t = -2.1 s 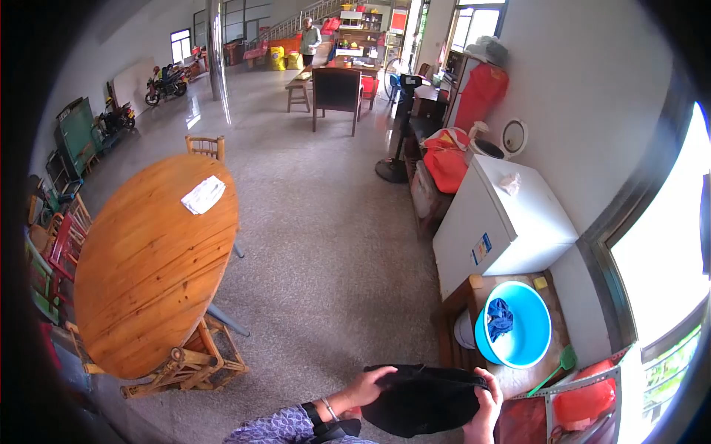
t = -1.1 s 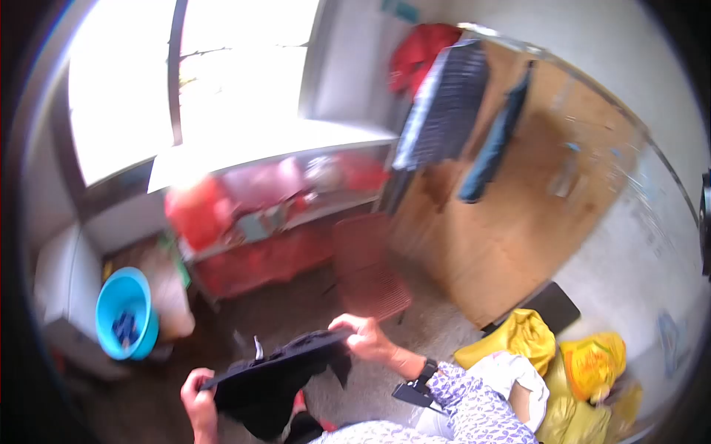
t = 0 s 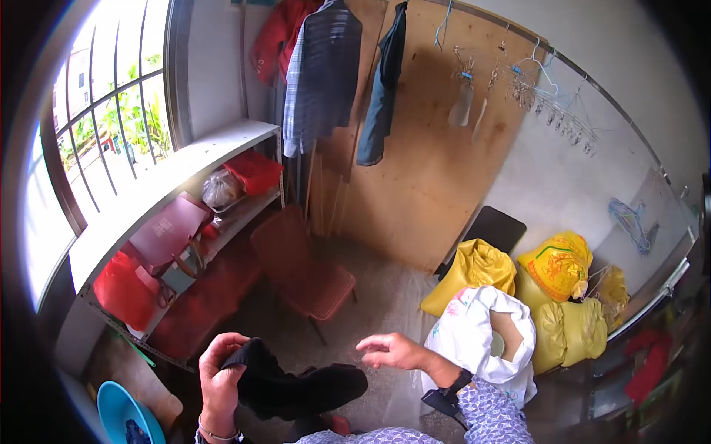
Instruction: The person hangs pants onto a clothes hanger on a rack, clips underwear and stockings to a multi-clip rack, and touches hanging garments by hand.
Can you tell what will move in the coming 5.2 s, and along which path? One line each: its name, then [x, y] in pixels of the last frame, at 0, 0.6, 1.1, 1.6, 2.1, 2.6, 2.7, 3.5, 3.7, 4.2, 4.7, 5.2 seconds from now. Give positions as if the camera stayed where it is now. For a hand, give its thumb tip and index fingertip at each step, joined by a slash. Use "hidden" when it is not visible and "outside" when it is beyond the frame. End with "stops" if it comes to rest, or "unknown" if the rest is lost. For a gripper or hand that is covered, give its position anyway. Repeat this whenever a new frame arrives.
black pants: [289, 388] [277, 271] [276, 208] [278, 192] [290, 184] [275, 186] [270, 189] [293, 179] [297, 177] [298, 187] [303, 196] [319, 219]
blue clothes hanger: [443, 27] [443, 27] [443, 27] [434, 30] [447, 36] [421, 60] [420, 79] [336, 159] [329, 172] [316, 192] [326, 199] [337, 224]
left hand: [248, 364]/[245, 341] [260, 247]/[263, 235] [262, 200]/[266, 190] [261, 188]/[260, 175] [269, 177]/[268, 167] [258, 180]/[259, 171] [256, 181]/[257, 173] [284, 164]/[289, 158] [285, 158]/[290, 152] [280, 152]/[285, 149] [268, 170]/[272, 165] [277, 199]/[279, 198]
right hand: [364, 359]/[358, 349] [432, 105]/[431, 105] [442, 22]/[448, 23] [432, 30]/[432, 33] [445, 25]/[445, 25] [425, 77]/[433, 71] [418, 96]/[426, 89] [367, 158]/[344, 158] [350, 180]/[336, 188] [343, 206]/[331, 219] [342, 206]/[344, 215] [348, 235]/[351, 241]

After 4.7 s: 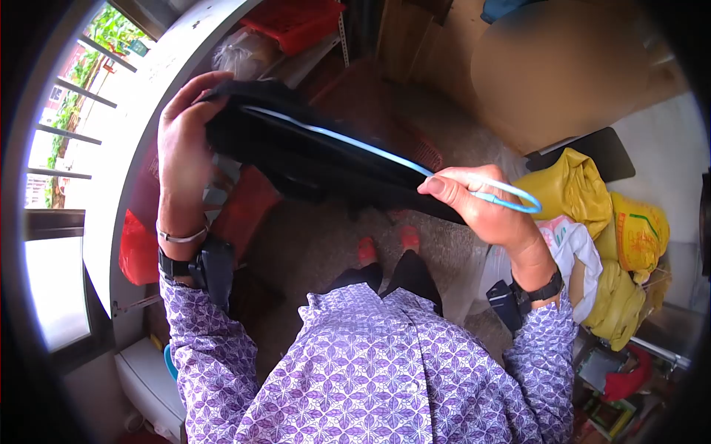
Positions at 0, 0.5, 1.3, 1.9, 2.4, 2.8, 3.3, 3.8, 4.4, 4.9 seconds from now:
black pants: [322, 155] [357, 186] [468, 291] [492, 351] [466, 335] [475, 330] [468, 347] [472, 374] [475, 365] [470, 357]
blue clothes hanger: [389, 158] [403, 236] [513, 399] [496, 396] [499, 397] [509, 402] [495, 399] [486, 399] [502, 389] [516, 391]
left hand: [221, 95]/[232, 72] [271, 136]/[278, 127] [421, 277]/[428, 269] [475, 352]/[484, 331] [480, 340]/[496, 329] [484, 353]/[495, 339] [488, 389]/[499, 360] [476, 393]/[482, 387] [498, 396]/[498, 392] [504, 395]/[509, 385]
right hand: [431, 183]/[432, 189] [435, 271]/[437, 271] [510, 423]/[505, 416] [494, 417]/[487, 416] [499, 420]/[491, 417] [506, 425]/[499, 422] [499, 422]/[487, 420] [495, 434]/[489, 427] [497, 429]/[514, 418] [490, 428]/[503, 413]

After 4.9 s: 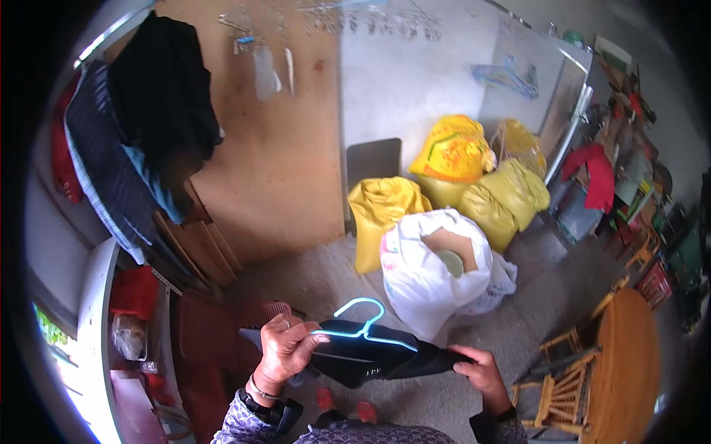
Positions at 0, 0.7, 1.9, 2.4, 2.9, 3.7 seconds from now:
black pants: [361, 355] [348, 340] [221, 79] [221, 120] [210, 125] [209, 160]
blue clothes hanger: [362, 331] [290, 241] outside hidden hidden hidden
left hand: [327, 338]/[317, 331] [241, 254]/[229, 236] [207, 327]/[211, 327] [227, 311]/[231, 313] [232, 303]/[234, 305] [228, 232]/[228, 232]
right hand: [454, 367]/[450, 350] [453, 345]/[432, 298] outside [171, 55]/[188, 29] [242, 245]/[241, 246] [313, 304]/[314, 307]

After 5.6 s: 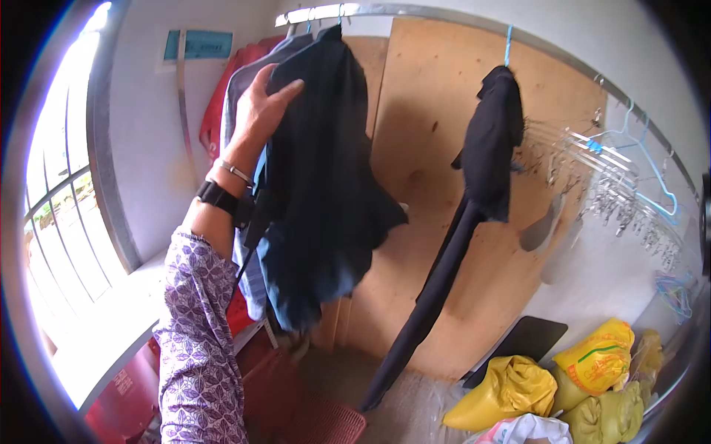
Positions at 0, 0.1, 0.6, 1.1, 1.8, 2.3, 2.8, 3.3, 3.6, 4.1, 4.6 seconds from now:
dark shirt with teal sleeves: hidden [311, 170] [316, 201] [316, 201] [316, 201] [316, 201] hidden hidden hidden hidden hidden

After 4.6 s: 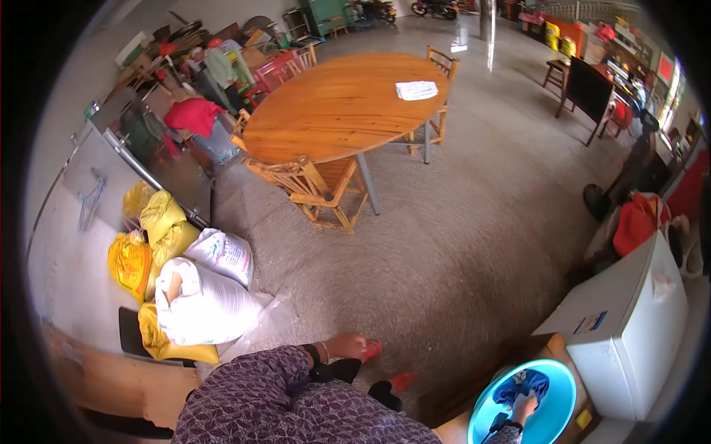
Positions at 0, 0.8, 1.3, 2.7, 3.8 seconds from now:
blue underwear: [520, 387] [557, 411] [387, 346] [396, 373] [393, 354]
left hand: [364, 351]/[362, 348] [411, 327]/[417, 320] [381, 321]/[389, 317] [390, 332]/[394, 327] [398, 329]/[402, 323]
right hand: [524, 397]/[532, 389] [462, 386]/[463, 380] [413, 364]/[413, 358] [439, 409]/[442, 398] [409, 384]/[411, 377]

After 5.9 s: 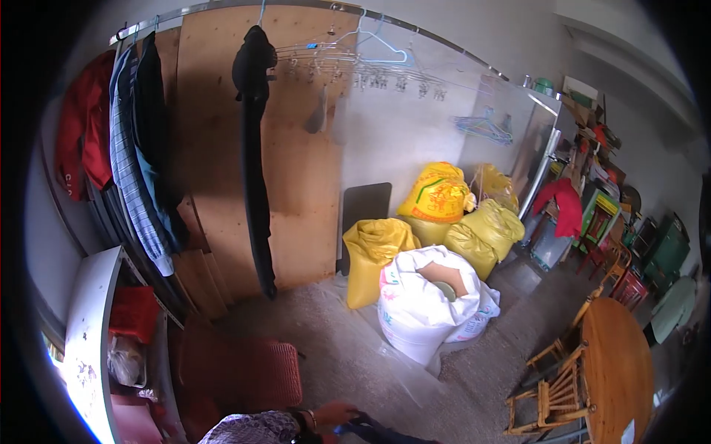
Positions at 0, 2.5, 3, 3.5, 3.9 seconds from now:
blue underwear: hidden hidden [308, 274] [322, 244] [350, 221]
pale blue clothes hanger: [369, 44] hidden [378, 58] [366, 220] [386, 200]

